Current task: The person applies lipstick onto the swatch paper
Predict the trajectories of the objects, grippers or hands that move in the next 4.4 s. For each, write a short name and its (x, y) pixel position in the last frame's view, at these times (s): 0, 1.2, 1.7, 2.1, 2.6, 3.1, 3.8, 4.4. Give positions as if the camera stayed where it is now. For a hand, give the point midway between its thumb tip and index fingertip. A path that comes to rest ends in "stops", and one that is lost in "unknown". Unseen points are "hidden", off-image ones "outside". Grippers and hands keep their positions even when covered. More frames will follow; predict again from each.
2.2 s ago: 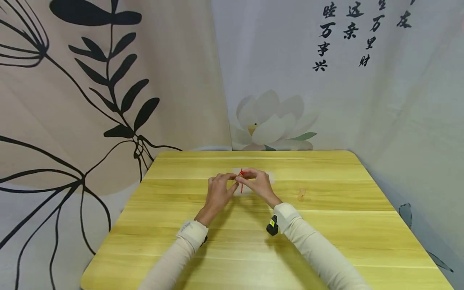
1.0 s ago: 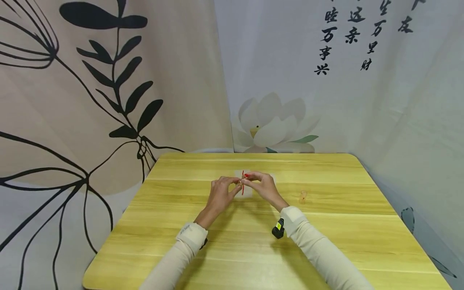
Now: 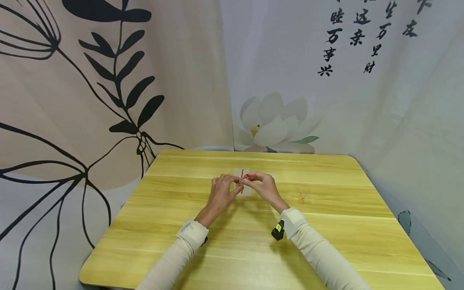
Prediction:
gold lipstick tube with red tip: (240, 183) (243, 185) (234, 184) (230, 185) (231, 185) (237, 184) stops
clear orange-tinted lipstick cap: (302, 197) (302, 197) (302, 197) (302, 197) (296, 191) (261, 179) (249, 178) (246, 182)
left hand: (238, 185) (239, 187) (230, 187) (227, 188) (227, 188) (233, 187) (235, 188) (237, 188)
right hand: (240, 179) (243, 182) (284, 179) (296, 195) (290, 192) (261, 177) (248, 176) (246, 180)

